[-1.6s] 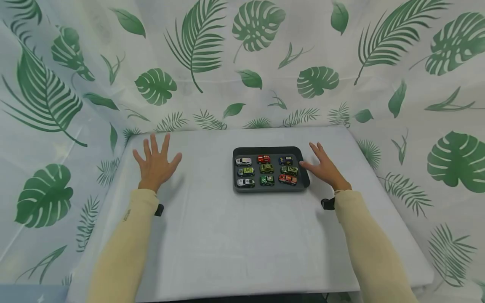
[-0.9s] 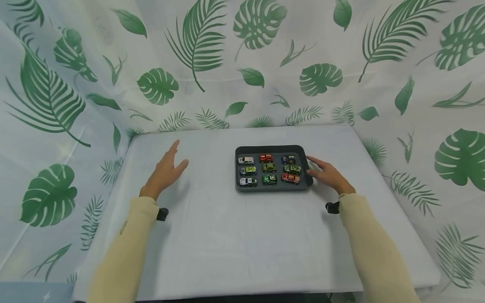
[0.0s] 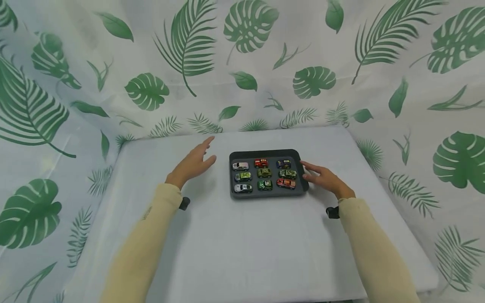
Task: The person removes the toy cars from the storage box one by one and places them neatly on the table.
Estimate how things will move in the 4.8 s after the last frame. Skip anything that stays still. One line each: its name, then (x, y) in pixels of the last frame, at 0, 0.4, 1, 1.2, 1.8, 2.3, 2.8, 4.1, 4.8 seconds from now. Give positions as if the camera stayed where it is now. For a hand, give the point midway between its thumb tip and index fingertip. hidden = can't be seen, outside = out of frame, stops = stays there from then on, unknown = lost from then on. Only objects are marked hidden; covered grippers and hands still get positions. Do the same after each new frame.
dark blue-black toy car: (284, 163) (284, 163) (284, 163) (284, 163) (284, 163) (284, 163) (285, 161) (271, 144) (228, 141)
left hand: (223, 147) (238, 148) (255, 147) (261, 148) (286, 154) (295, 160) (297, 164) (282, 147) (239, 143)

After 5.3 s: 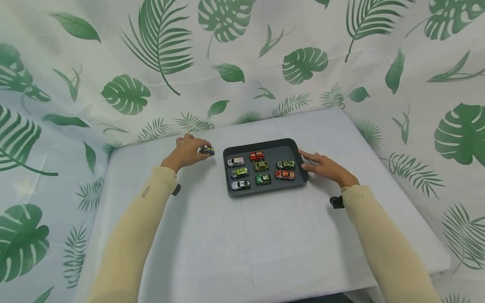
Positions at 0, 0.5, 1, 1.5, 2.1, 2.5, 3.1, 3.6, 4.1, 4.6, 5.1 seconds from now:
dark blue-black toy car: (206, 151) (208, 161) (213, 164) stops
left hand: (218, 151) (220, 161) (224, 164) (224, 165) (225, 155) (229, 142) (255, 137) (279, 138) (292, 144) (298, 153) (300, 161)

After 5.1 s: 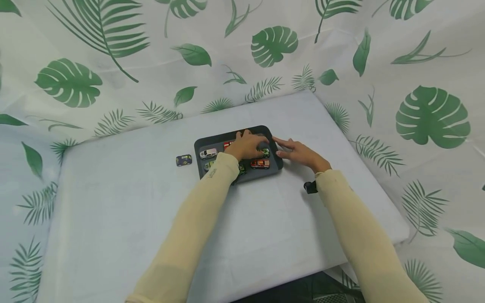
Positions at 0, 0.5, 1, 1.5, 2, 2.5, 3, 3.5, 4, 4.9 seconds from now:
green and black patterned toy car: (263, 152) (262, 152) (262, 152) (262, 151) (264, 151) (251, 137) (214, 132) (184, 146) (181, 163) (187, 171)
left hand: (274, 148) (273, 153) (273, 152) (271, 151) (273, 150) (260, 137) (226, 132) (195, 145) (191, 162) (198, 168)

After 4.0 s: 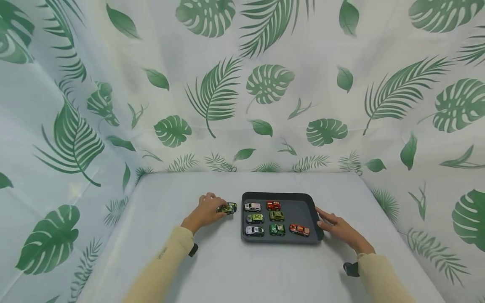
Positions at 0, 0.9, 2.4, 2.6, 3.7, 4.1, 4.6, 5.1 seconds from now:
green and black patterned toy car: (227, 208) (230, 217) hidden (229, 219) stops
left hand: (235, 210) (239, 217) (280, 198) (288, 201) (314, 221) (314, 227) (310, 229) (310, 228)

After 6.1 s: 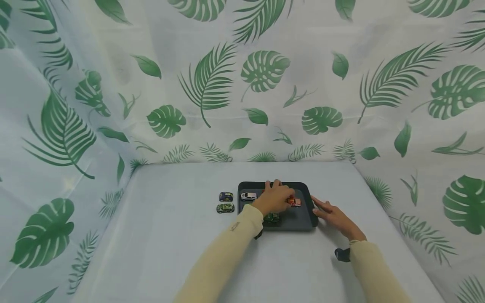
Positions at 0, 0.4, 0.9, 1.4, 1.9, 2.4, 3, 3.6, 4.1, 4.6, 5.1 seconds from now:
orange toy car: (294, 202) (273, 189) (237, 187) (223, 203) (226, 217) (227, 219) stops
left hand: (299, 203) (280, 191) (246, 189) (232, 205) (234, 218) (237, 219) (247, 190) (273, 175) (277, 177) (276, 183) (278, 188)

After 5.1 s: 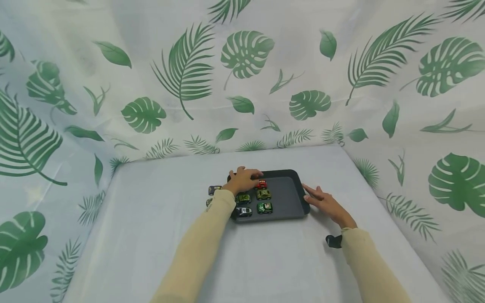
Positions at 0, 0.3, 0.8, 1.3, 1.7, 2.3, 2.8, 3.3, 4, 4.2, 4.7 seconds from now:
red toy car: (261, 184) (261, 184) (261, 184) (261, 184) (260, 184) (258, 183) (234, 167) (201, 180) (196, 191) stops
left hand: (269, 177) (268, 178) (270, 182) (269, 183) (268, 184) (267, 182) (243, 168) (211, 179) (205, 191) stops

